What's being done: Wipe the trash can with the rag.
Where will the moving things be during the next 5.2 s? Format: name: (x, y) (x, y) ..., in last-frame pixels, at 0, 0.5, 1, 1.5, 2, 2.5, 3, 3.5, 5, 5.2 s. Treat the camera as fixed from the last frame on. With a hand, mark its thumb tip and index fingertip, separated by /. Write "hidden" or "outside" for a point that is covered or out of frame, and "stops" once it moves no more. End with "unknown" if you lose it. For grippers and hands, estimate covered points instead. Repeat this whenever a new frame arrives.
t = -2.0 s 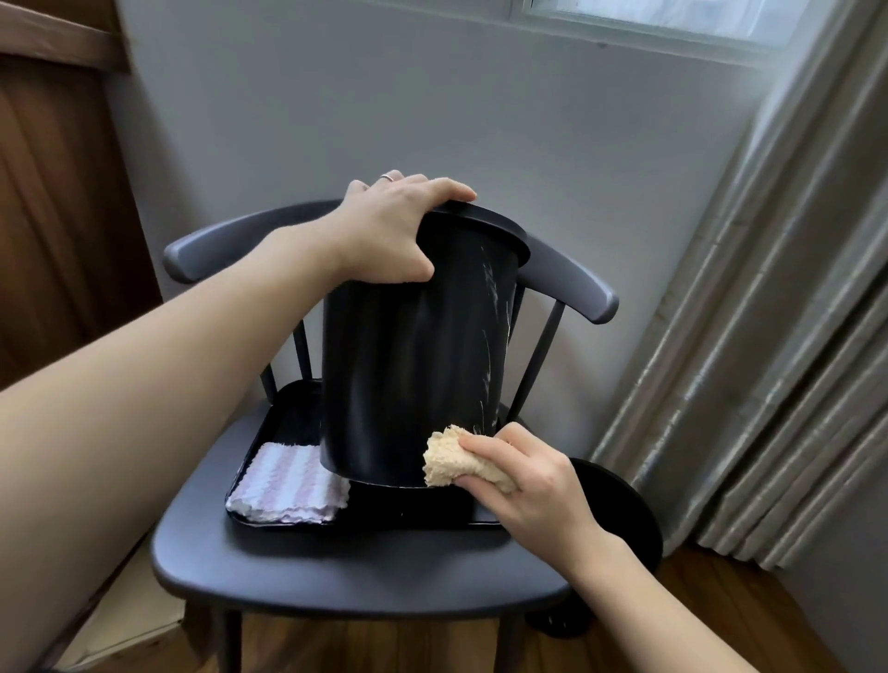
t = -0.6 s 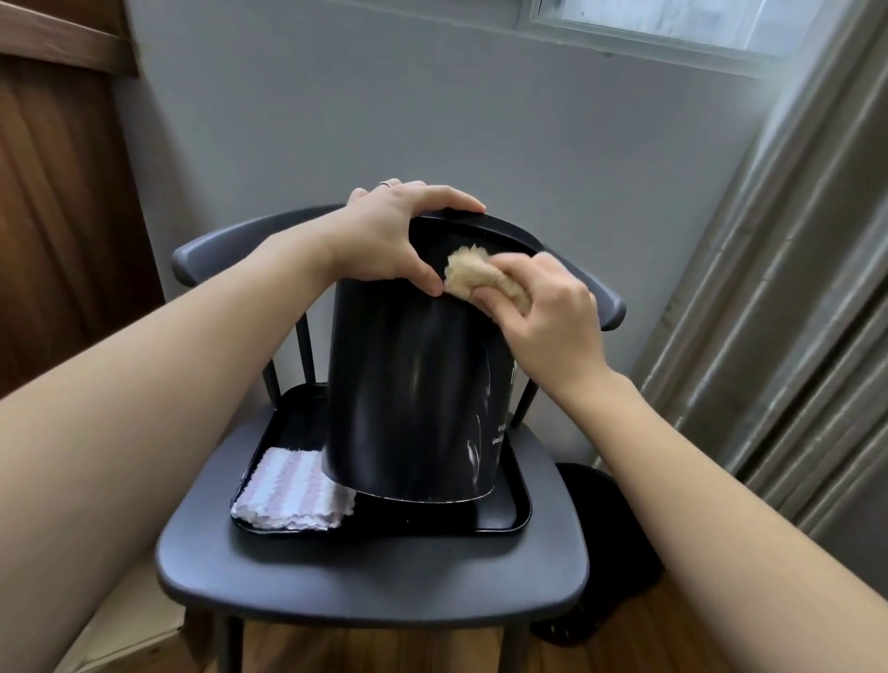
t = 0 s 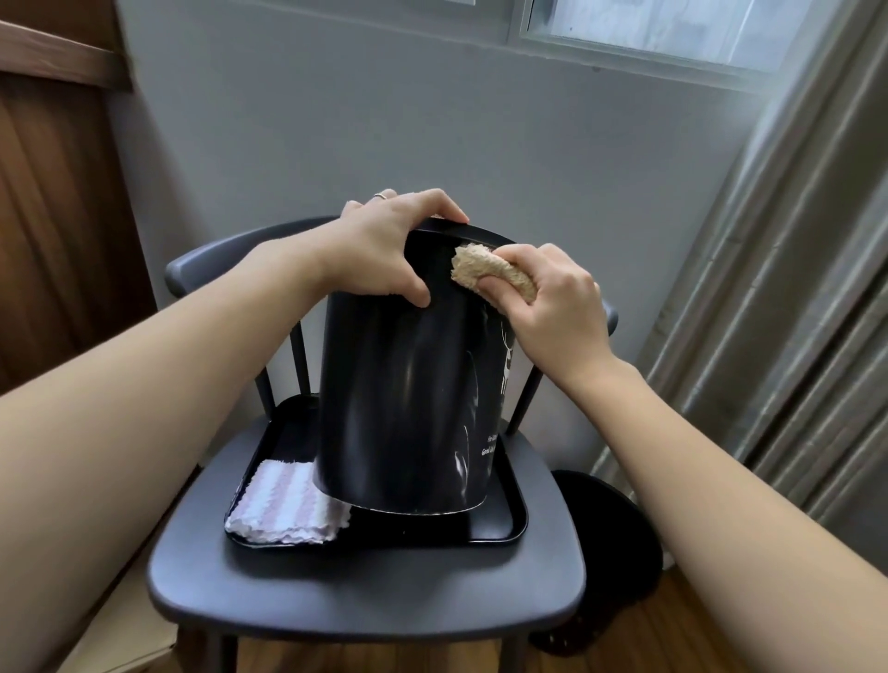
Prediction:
beige rag: (486, 269) (479, 274) (473, 263) (475, 276) (479, 300) (474, 331) (465, 376) (467, 402) (500, 322) (502, 329)
left hand: (426, 293)/(464, 218) (430, 299)/(478, 216) (438, 300)/(479, 222) (442, 301)/(486, 221) (440, 304)/(481, 224) (435, 301)/(477, 223) stops
right hand: (483, 275)/(490, 255) (479, 283)/(486, 259) (478, 272)/(481, 247) (478, 287)/(481, 260) (483, 313)/(491, 285) (475, 344)/(484, 315) (471, 388)/(479, 358) (473, 411)/(480, 384) (505, 333)/(516, 333) (510, 345)/(500, 333)

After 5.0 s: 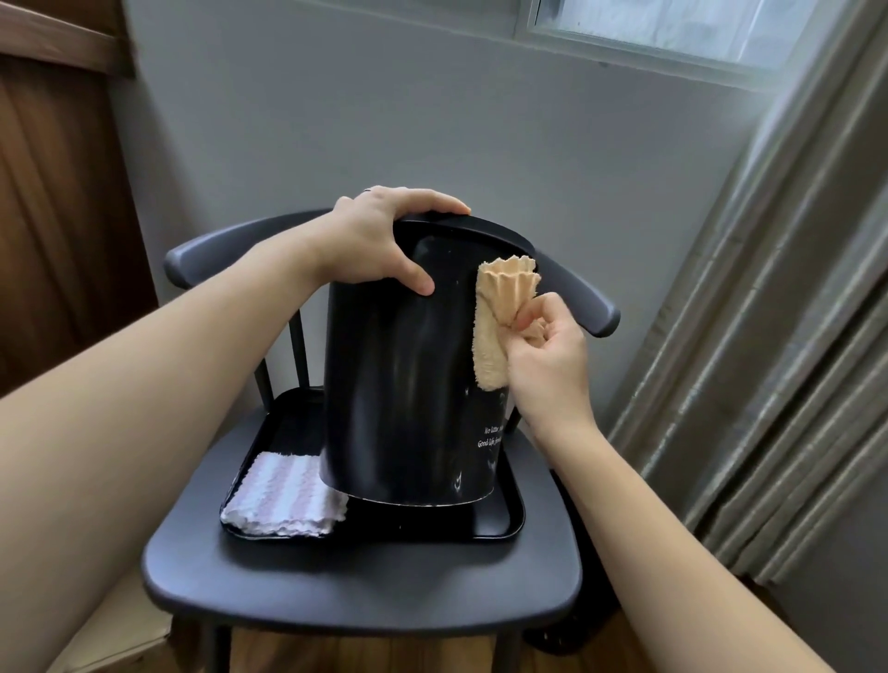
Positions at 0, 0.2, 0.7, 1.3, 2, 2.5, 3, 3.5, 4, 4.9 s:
beige rag: (501, 316) (502, 324) (509, 322) (482, 316) (481, 297) (486, 276) (488, 278) (476, 334) (469, 367) (447, 475)
right hand: (505, 328)/(516, 328) (511, 340)/(500, 327) (509, 346)/(489, 323) (499, 342)/(500, 308) (486, 311)/(495, 281) (484, 290)/(494, 257) (488, 292)/(496, 261) (476, 345)/(485, 313) (472, 375)/(476, 342) (463, 474)/(452, 453)

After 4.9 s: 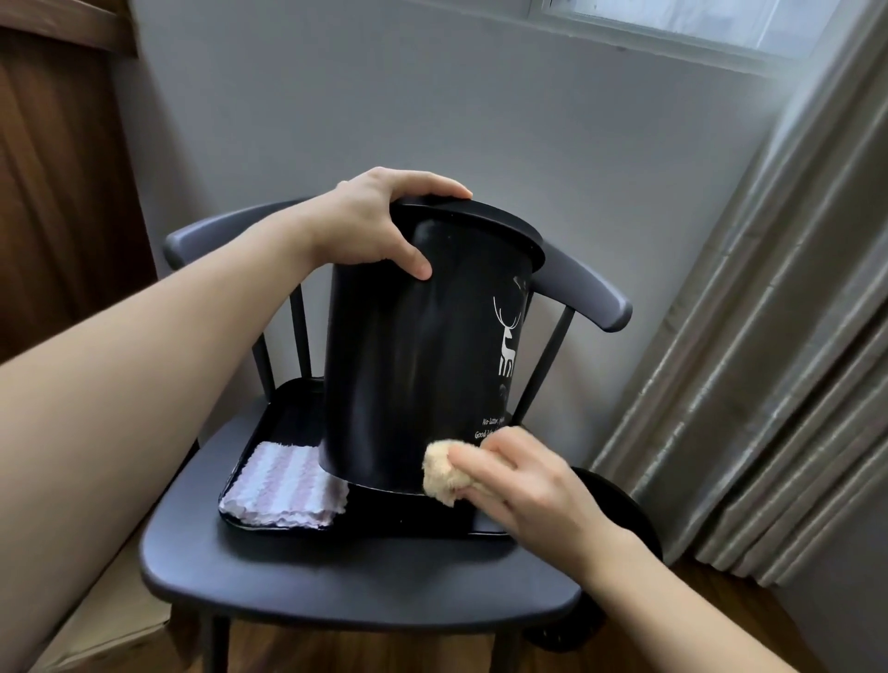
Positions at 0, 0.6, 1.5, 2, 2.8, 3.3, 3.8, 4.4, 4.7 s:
black trash can with deer print: (420, 350) (419, 349) (428, 350) (425, 353) (420, 366) (415, 364) (426, 362) stops
beige rag: (450, 470) (472, 441) (464, 485) (464, 407) (474, 269) (511, 271) (490, 326) (500, 263) (474, 328)
left hand: (426, 279)/(471, 198) (417, 277)/(464, 200) (458, 278)/(495, 192) (452, 280)/(495, 197) (429, 293)/(504, 209) (475, 300)/(482, 213) (447, 286)/(497, 198) (447, 299)/(506, 203) (442, 298)/(502, 202)
right hand: (466, 470)/(456, 447) (483, 451)/(482, 422) (466, 497)/(465, 461) (467, 418)/(469, 389) (474, 276)/(483, 247) (514, 277)/(519, 256) (498, 329)/(496, 303) (511, 270)/(513, 245) (496, 323)/(486, 305)

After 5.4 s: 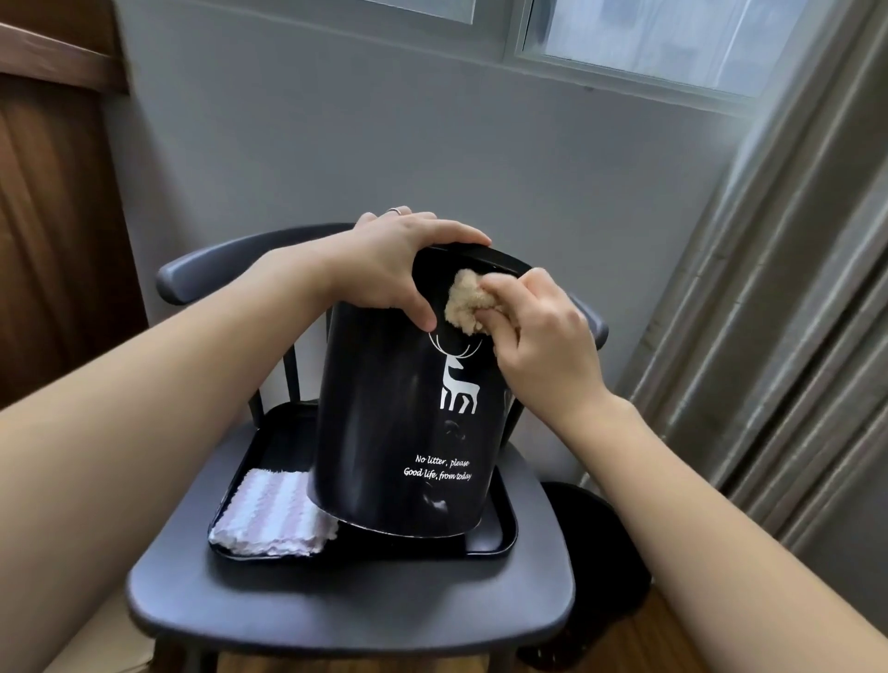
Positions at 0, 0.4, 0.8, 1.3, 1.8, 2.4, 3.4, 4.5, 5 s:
black trash can with deer print: (415, 393) (416, 389) (417, 384) (415, 380) (414, 378) (414, 377) (409, 371) (408, 373) (414, 379)
beige rag: (472, 301) (469, 325) (455, 394) (466, 397) (472, 392) (448, 433) (443, 486) (436, 504) (459, 486)
left hand: (434, 325)/(490, 237) (436, 321)/(490, 233) (438, 318)/(491, 233) (441, 315)/(486, 229) (436, 313)/(480, 227) (434, 312)/(477, 227) (425, 312)/(467, 227) (422, 316)/(466, 229) (469, 317)/(485, 235)
right hand: (484, 305)/(480, 284) (483, 328)/(480, 307) (473, 398)/(466, 372) (484, 404)/(478, 380) (487, 402)/(484, 378) (459, 443)/(456, 418) (460, 486)/(449, 462) (454, 499)/(441, 473) (471, 488)/(469, 463)

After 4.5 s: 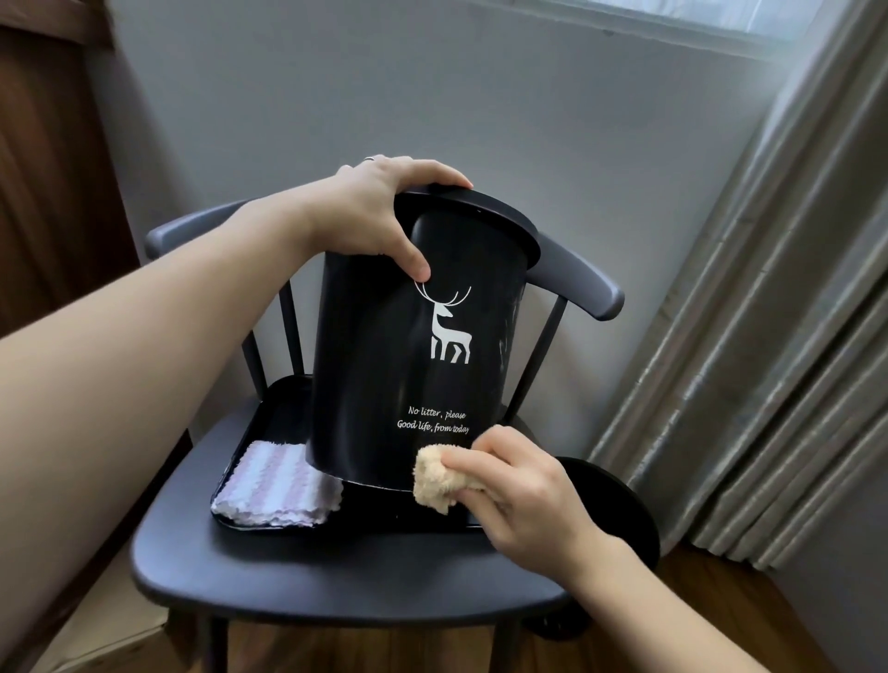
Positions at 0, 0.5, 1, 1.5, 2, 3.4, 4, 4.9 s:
beige rag: (441, 476) (465, 458) (465, 462) (452, 384) (453, 362) (472, 289) (478, 262) (457, 350)
left hand: (425, 280)/(472, 185) (475, 281)/(493, 192) (452, 260)/(469, 176) (444, 273)/(473, 178) (441, 278)/(478, 186) (443, 280)/(482, 183) (435, 281)/(472, 183) (436, 278)/(472, 183)
right hand: (460, 471)/(446, 444) (477, 460)/(476, 435) (471, 464)/(472, 434) (463, 389)/(464, 361) (468, 364)/(465, 338) (491, 292)/(490, 271) (493, 270)/(494, 245) (478, 346)/(470, 327)

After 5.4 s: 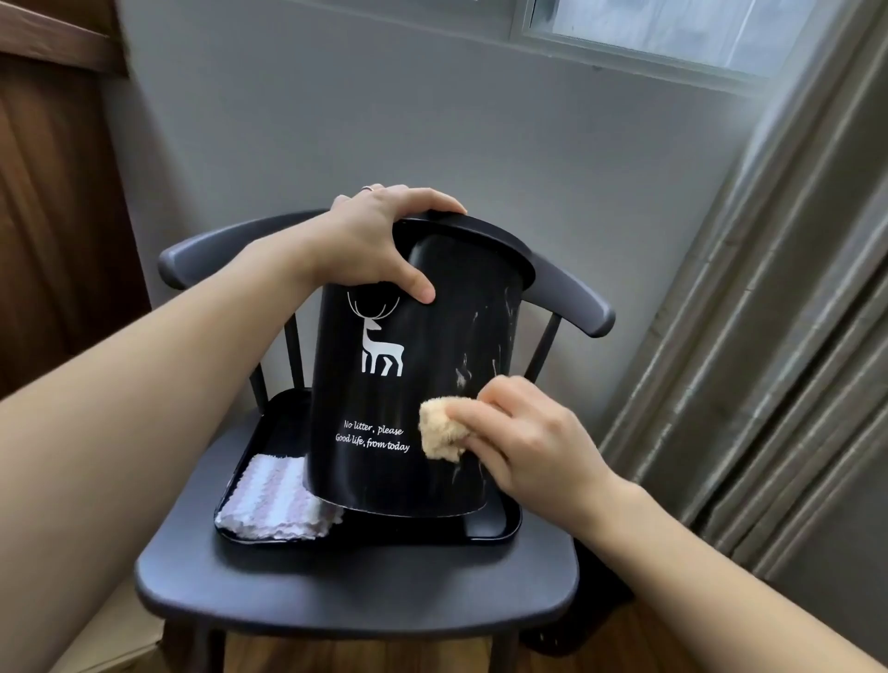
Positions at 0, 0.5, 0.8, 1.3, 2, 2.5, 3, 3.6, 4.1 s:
beige rag: (444, 427) (437, 498) (449, 433) (455, 485) (461, 328) (462, 323) (464, 321) (431, 450) (434, 487)
right hand: (467, 423)/(455, 408) (462, 495)/(448, 483) (465, 441)/(462, 414) (466, 488)/(464, 457) (469, 335)/(472, 308) (470, 331)/(472, 307) (476, 329)/(475, 303) (446, 449)/(438, 424) (448, 491)/(438, 463)

